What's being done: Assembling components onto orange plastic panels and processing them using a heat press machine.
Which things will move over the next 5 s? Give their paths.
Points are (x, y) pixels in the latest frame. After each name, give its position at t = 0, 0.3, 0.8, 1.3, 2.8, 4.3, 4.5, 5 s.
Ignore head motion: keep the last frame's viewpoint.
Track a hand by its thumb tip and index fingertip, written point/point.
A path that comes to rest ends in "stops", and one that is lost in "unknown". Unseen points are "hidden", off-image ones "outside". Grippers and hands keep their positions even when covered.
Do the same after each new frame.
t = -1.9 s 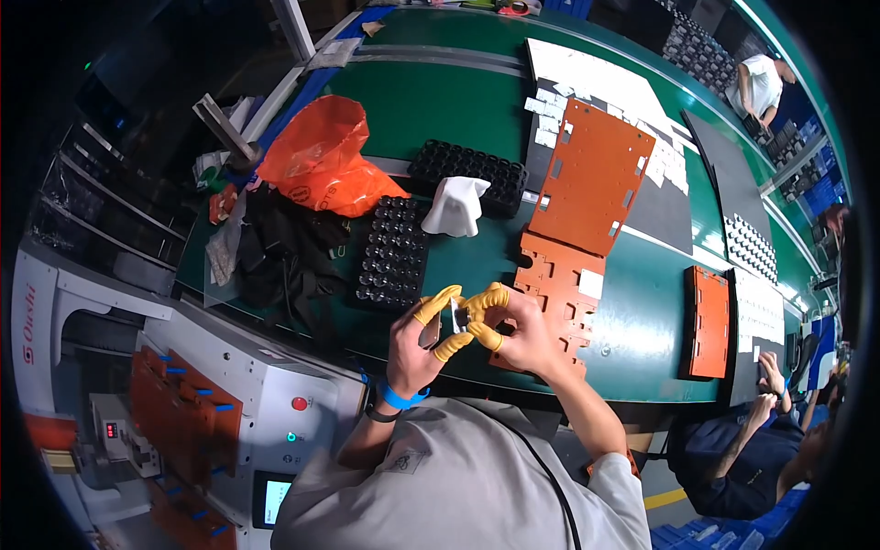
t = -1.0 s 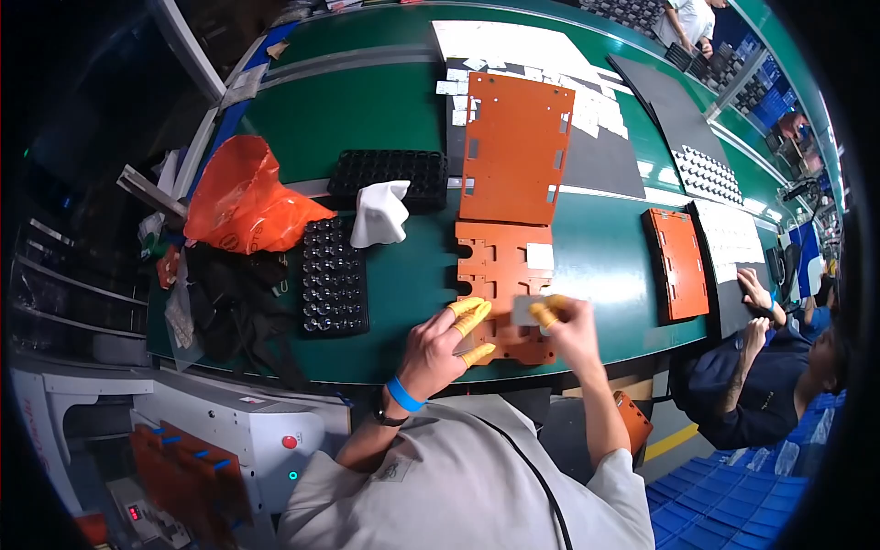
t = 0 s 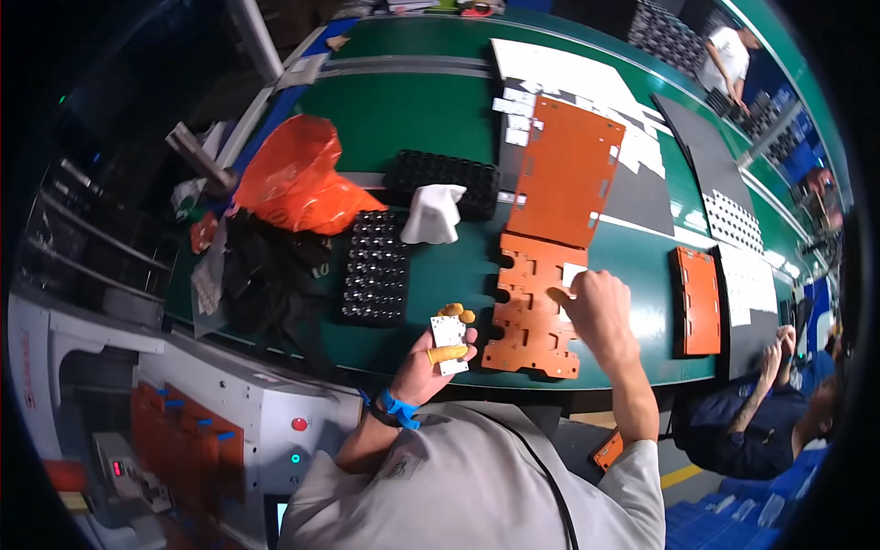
small white square board: (447, 331) (416, 350) (403, 342) (430, 332) (458, 325) (582, 345) (566, 347) (563, 347)
small stack of white square boards: (452, 360) (424, 378) (398, 377) (417, 367) (450, 352) (486, 339) (484, 340) (474, 343)
small black round lens: hidden hidden hidden (447, 315) (473, 328) hidden hidden hidden
left hand: (451, 339)/(458, 310) (403, 360)/(415, 326) (381, 331)/(410, 320) (413, 329)/(435, 314) (456, 309)/(464, 300) (483, 308)/(504, 314) (476, 306)/(501, 314) (465, 305)/(491, 312)
right hand: (551, 294)/(576, 299) (405, 274)/(414, 261) (389, 261)/(403, 252) (452, 324)/(448, 306) (480, 337)/(475, 315) (591, 343)/(581, 348) (576, 348)/(566, 355) (580, 348)/(576, 356)

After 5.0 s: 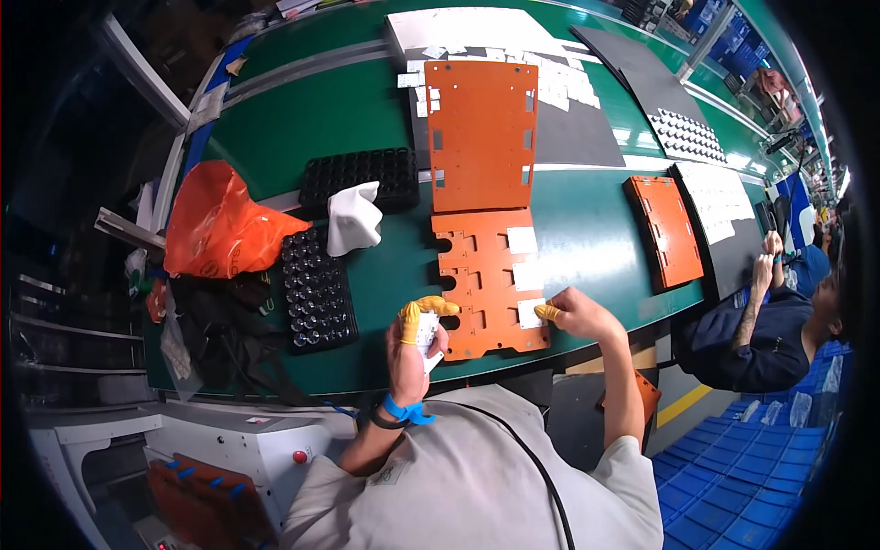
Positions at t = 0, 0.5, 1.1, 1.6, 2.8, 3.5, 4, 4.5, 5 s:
small white square board: hidden hidden (424, 343) (373, 342) (312, 344) (335, 341) (351, 336) (360, 326) (412, 310)
small stack of white square boards: (429, 341) (438, 352) (428, 375) (375, 385) (300, 368) (323, 366) (339, 360) (346, 352) hidden
small black round lens: hidden hidden hidden hidden (333, 335) (349, 326) (364, 330) (372, 320) hidden
left hand: (408, 306)/(439, 304) (424, 317)/(454, 318) (404, 322)/(434, 320) (354, 337)/(385, 332) (325, 361)/(302, 319) (361, 348)/(320, 317) (372, 346)/(344, 313) (381, 334)/(355, 305) (389, 318)/(402, 316)
right hand: (550, 311)/(549, 319) (542, 305)/(550, 311) (430, 370)/(421, 327) (381, 358)/(356, 320) (344, 337)/(331, 320) (357, 333)/(348, 310) (373, 337)/(375, 321) (391, 345)/(401, 328) (413, 321)/(407, 296)

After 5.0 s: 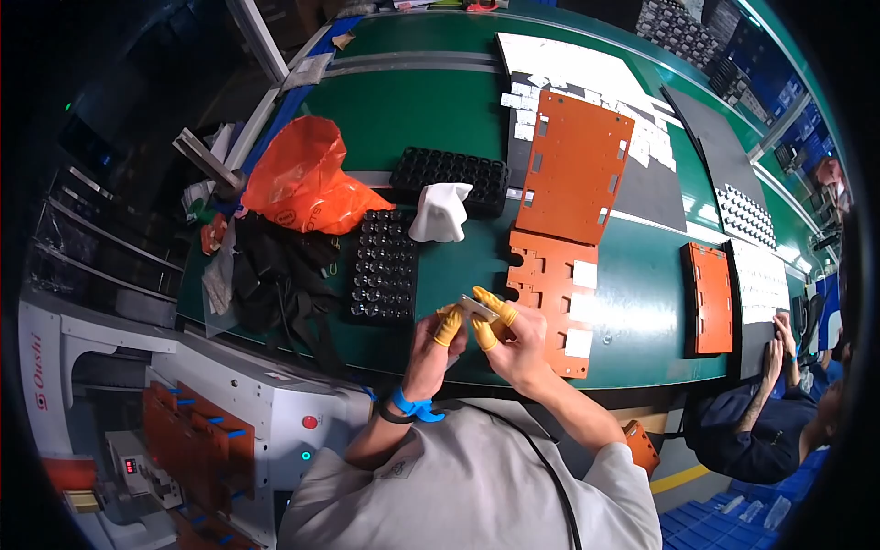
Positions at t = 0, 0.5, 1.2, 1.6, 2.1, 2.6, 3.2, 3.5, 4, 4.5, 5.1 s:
small white square board: (477, 308) (507, 277) (520, 259) stops
small white square board: hidden hidden hidden (478, 324) (374, 333) (382, 338) (384, 338) (400, 340) (423, 334) (447, 316) (506, 314)
small stack of white square boards: hidden hidden hidden (469, 347) (400, 369) (398, 374) (384, 352) hidden hidden hidden hidden
small black round lens: hidden hidden hidden hidden hidden hidden (417, 308) (430, 312) (442, 321) (458, 312) hidden
left hand: (453, 310)/(464, 312) (502, 274)/(486, 274) (505, 258)/(492, 254) (468, 289)/(491, 292) (389, 328)/(411, 317) (396, 345)/(412, 315) (420, 353)/(396, 302) (437, 351)/(407, 300) (436, 344)/(431, 304) (456, 326)/(454, 297) (495, 306)/(490, 312)
right hand: (476, 318)/(478, 294) (528, 320)/(540, 291) (535, 321)/(546, 291) (481, 338)/(484, 298) (404, 343)/(388, 310) (402, 229)/(411, 229) (423, 317)/(409, 294) (437, 323)/(425, 299) (463, 332)/(451, 312) (476, 337)/(473, 308) (514, 341)/(520, 319)

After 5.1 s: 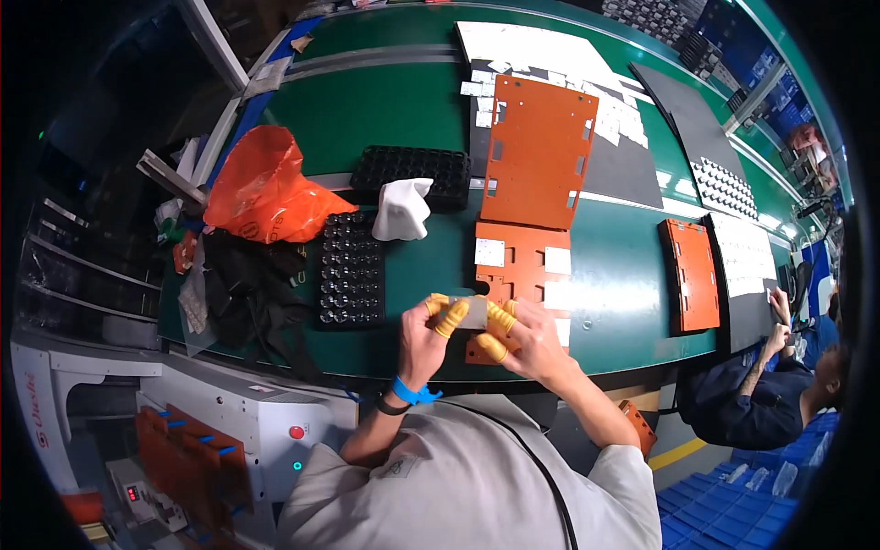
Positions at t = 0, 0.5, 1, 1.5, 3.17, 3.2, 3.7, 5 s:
small white square board: (470, 312) (486, 289) stops
small stack of white square boards: hidden hidden (413, 349) (401, 382) (407, 326) (407, 325) (413, 333) (438, 336)
small black round lens: hidden hidden hidden hidden (418, 318) (419, 318) (420, 325) (439, 330)
left hand: (463, 303)/(460, 309) (478, 285)/(465, 290) (405, 297)/(418, 310) (383, 325)/(408, 329) (392, 306)/(380, 269) (393, 306)/(381, 269) (396, 301)/(406, 268) (350, 299)/(423, 260)
right hand: (487, 337)/(491, 313) (515, 331)/(517, 307) (412, 293)/(400, 275) (361, 223)/(364, 218) (424, 328)/(422, 309) (423, 330)/(423, 309) (425, 336)/(425, 313) (441, 362)/(443, 318)

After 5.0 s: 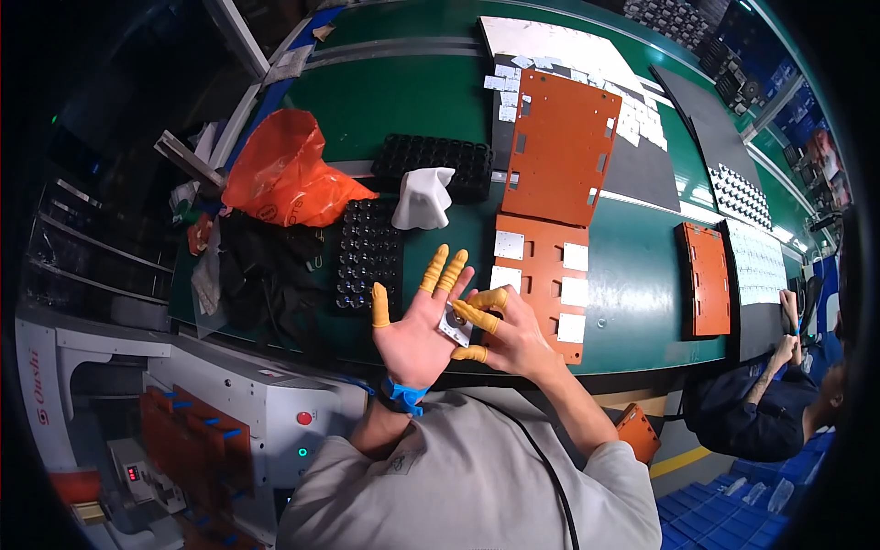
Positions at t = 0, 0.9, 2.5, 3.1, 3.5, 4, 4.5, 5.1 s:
orange hinged fixture panel: (550, 212) (550, 212) (538, 286) (550, 289) (550, 305) (281, 340) outside outside
small stack of white square boards: (457, 326) (508, 343) hidden hidden hidden hidden hidden hidden
left hand: (371, 283)/(446, 249) (502, 342)/(493, 327) (488, 359)/(474, 337) (517, 355)/(491, 333) (530, 397)/(493, 377) (367, 497)/(340, 433) outside outside
right hand: (458, 352)/(463, 308) (496, 350)/(498, 318) (579, 330)/(576, 302) (631, 339)/(603, 310) (627, 326)/(606, 304) (488, 430)/(421, 357) outside (258, 513)/(258, 517)

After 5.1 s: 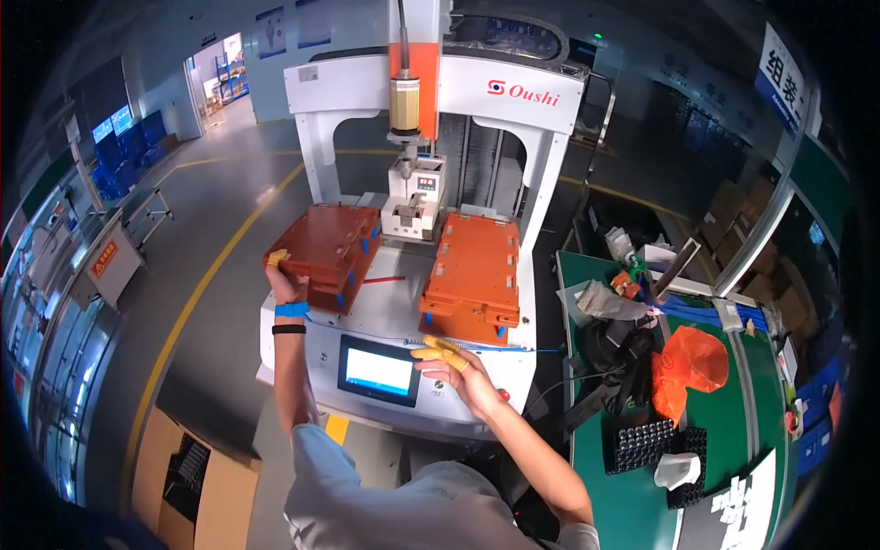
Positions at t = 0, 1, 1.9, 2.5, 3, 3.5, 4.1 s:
left hand: (273, 251)/(279, 247) (272, 243)/(286, 241) (274, 241)/(276, 237) (294, 234)/(297, 230) (287, 295)/(268, 304) (323, 356)/(302, 350) (327, 357)/(303, 346)
right hand: (447, 349)/(426, 339) (453, 371)/(433, 361) (452, 380)/(440, 365) (466, 385)/(458, 360) (472, 383)/(475, 355) (471, 313)/(480, 283) (484, 296)/(480, 290)

